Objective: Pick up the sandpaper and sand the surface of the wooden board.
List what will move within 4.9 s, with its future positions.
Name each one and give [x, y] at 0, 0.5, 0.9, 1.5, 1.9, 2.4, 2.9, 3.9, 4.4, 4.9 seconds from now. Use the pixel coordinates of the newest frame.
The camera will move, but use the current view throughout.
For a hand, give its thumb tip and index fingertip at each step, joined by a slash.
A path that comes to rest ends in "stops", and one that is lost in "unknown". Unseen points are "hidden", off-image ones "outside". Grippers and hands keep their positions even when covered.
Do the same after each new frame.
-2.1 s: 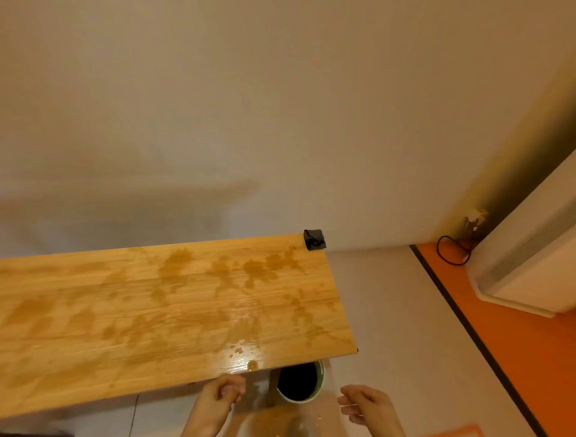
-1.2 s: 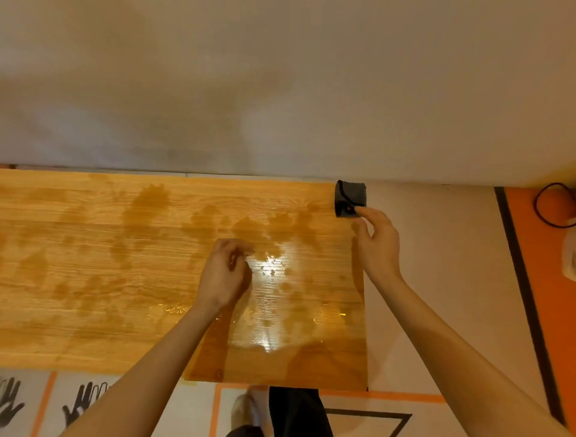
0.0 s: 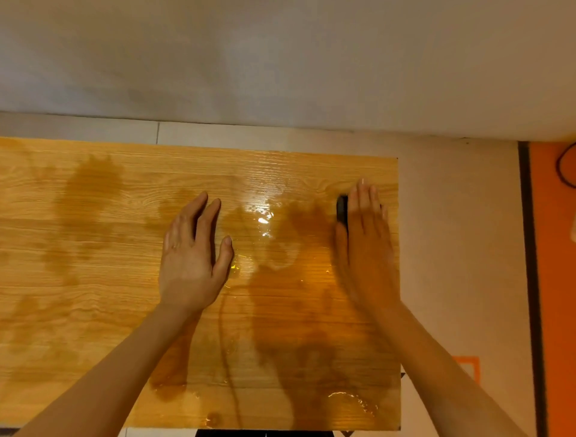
folded dark gray sandpaper: [358, 214] [332, 226] [309, 196] [373, 199] [314, 220] [327, 239] [302, 257] [267, 328] [290, 329] [331, 330]
right hand: [341, 223]/[356, 190] [318, 233]/[327, 199] [295, 202]/[302, 174] [362, 200]/[376, 175] [303, 225]/[312, 195] [315, 249]/[320, 219] [292, 266]/[292, 238] [258, 346]/[255, 317] [289, 354]/[276, 315] [318, 338]/[322, 304]

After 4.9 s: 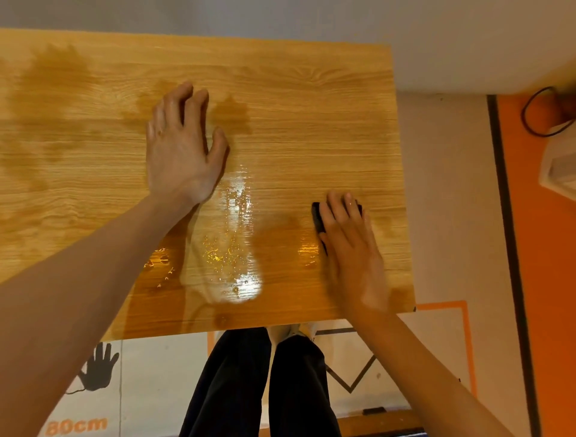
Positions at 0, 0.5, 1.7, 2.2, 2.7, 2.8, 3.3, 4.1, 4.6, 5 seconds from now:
folded dark gray sandpaper: [337, 223] [373, 226] [270, 237] [285, 228] [281, 207] [275, 236] [304, 285] [384, 268] [281, 306] [297, 300]
left hand: [218, 129]/[200, 93] [216, 213]/[206, 177] [215, 216]/[204, 183] [214, 218]/[203, 183] [215, 217]/[204, 181] [215, 219]/[204, 182] [214, 219]/[204, 184] [214, 221]/[201, 182] [220, 270]/[206, 225] [217, 278]/[207, 240]
right hand: [325, 233]/[326, 198] [363, 230]/[362, 199] [262, 255]/[255, 215] [272, 238]/[275, 205] [266, 215]/[268, 183] [260, 244]/[265, 211] [289, 290]/[295, 256] [372, 272]/[382, 242] [271, 320]/[274, 281] [286, 314]/[294, 281]

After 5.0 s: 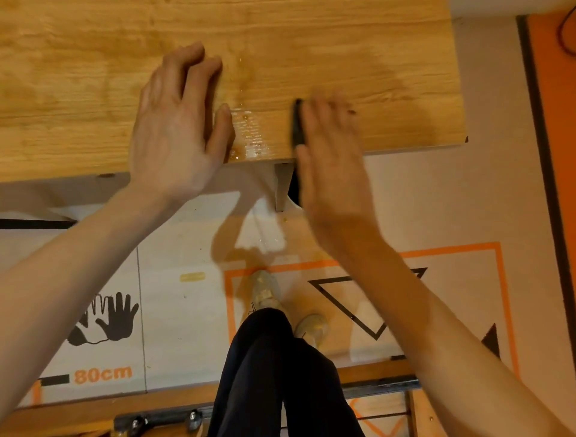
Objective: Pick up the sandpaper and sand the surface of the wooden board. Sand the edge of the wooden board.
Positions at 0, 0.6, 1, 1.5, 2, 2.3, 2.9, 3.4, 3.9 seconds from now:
folded dark gray sandpaper: [320, 125] [262, 140] [390, 137] [431, 134] [368, 134] [491, 133] [481, 128] [449, 5] outside
left hand: [222, 101]/[207, 60] [219, 102]/[209, 60] [219, 102]/[207, 58] [218, 103]/[206, 62] [221, 103]/[209, 61] [234, 91]/[236, 34] [401, 12]/outside [395, 11]/outside [395, 11]/outside
right hand: [307, 144]/[315, 102] [269, 162]/[250, 121] [383, 158]/[385, 114] [421, 156]/[428, 117] [369, 153]/[360, 112] [476, 141]/[486, 92] [486, 127]/[477, 101] outside outside

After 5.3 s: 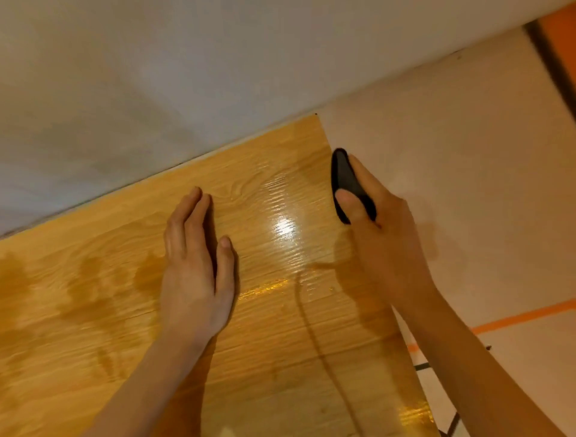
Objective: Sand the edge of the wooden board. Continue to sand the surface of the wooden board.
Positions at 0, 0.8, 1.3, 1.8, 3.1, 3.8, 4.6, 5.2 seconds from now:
folded dark gray sandpaper: [351, 187] [258, 126] [163, 171] hidden [159, 283] [117, 288] [72, 276] [56, 325]
left hand: [220, 235]/[203, 199] [135, 255]/[122, 217] [53, 302]/[36, 273] [54, 303]/[35, 273] [53, 302]/[38, 275] [53, 315]/[26, 281] [24, 351]/[1, 317] [29, 349]/[3, 316]
right hand: [342, 191]/[347, 151] [246, 120]/[255, 124] [140, 164]/[157, 170] [27, 210]/[36, 224] [155, 308]/[146, 268] [113, 307]/[107, 269] [64, 292]/[63, 255] [50, 344]/[43, 308]

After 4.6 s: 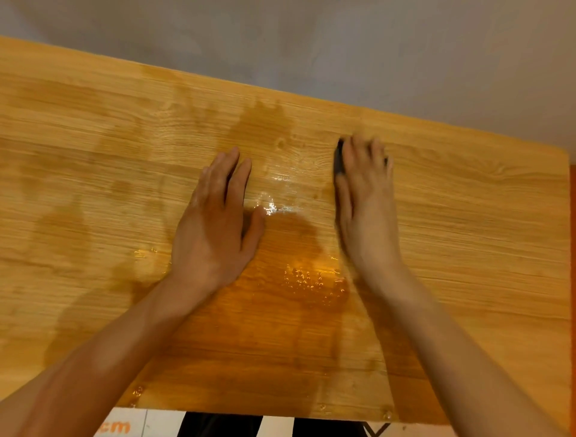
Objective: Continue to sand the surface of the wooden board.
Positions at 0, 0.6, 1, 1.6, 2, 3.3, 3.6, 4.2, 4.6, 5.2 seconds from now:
folded dark gray sandpaper: [358, 162] [327, 196] [431, 203] [421, 235] [424, 249] [427, 250] [396, 330] [361, 264] [327, 333] [321, 304]
left hand: [257, 202]/[237, 160] [255, 203]/[237, 159] [256, 200]/[237, 158] [255, 199]/[238, 157] [253, 205]/[240, 162] [245, 279]/[239, 238] stops
right hand: [345, 172]/[352, 140] [310, 209]/[311, 174] [423, 209]/[441, 180] [402, 246]/[426, 213] [404, 264]/[423, 230] [408, 259]/[414, 226] [384, 345]/[380, 306] [347, 275]/[344, 240] [315, 352]/[308, 314] [314, 320]/[310, 285]

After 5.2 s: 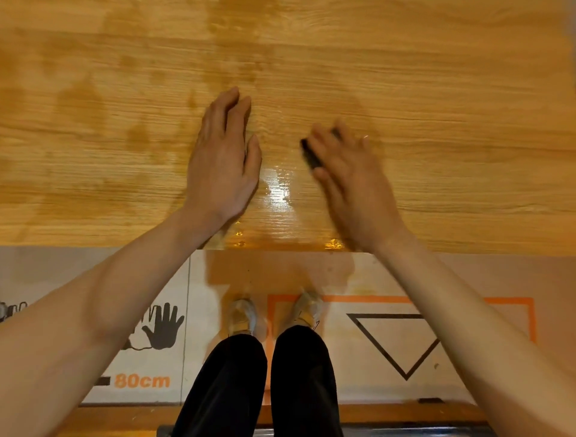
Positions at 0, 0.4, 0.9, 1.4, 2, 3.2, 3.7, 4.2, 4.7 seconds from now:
folded dark gray sandpaper: [326, 152] [287, 169] [341, 183] [433, 217] [445, 241] [350, 240] [339, 237] [321, 245] [142, 234]
left hand: [252, 132]/[241, 99] [238, 182]/[231, 144] [238, 180]/[231, 142] [238, 182]/[231, 144] [240, 182]/[232, 142] [240, 180]/[232, 141] [234, 181]/[229, 142] [93, 177]/[87, 136] [87, 173]/[86, 137]
right hand: [321, 167]/[314, 138] [275, 181]/[274, 149] [327, 187]/[340, 156] [425, 221]/[441, 196] [462, 242]/[454, 206] [339, 248]/[345, 218] [335, 239]/[340, 209] [315, 257]/[311, 231] [160, 247]/[137, 225]

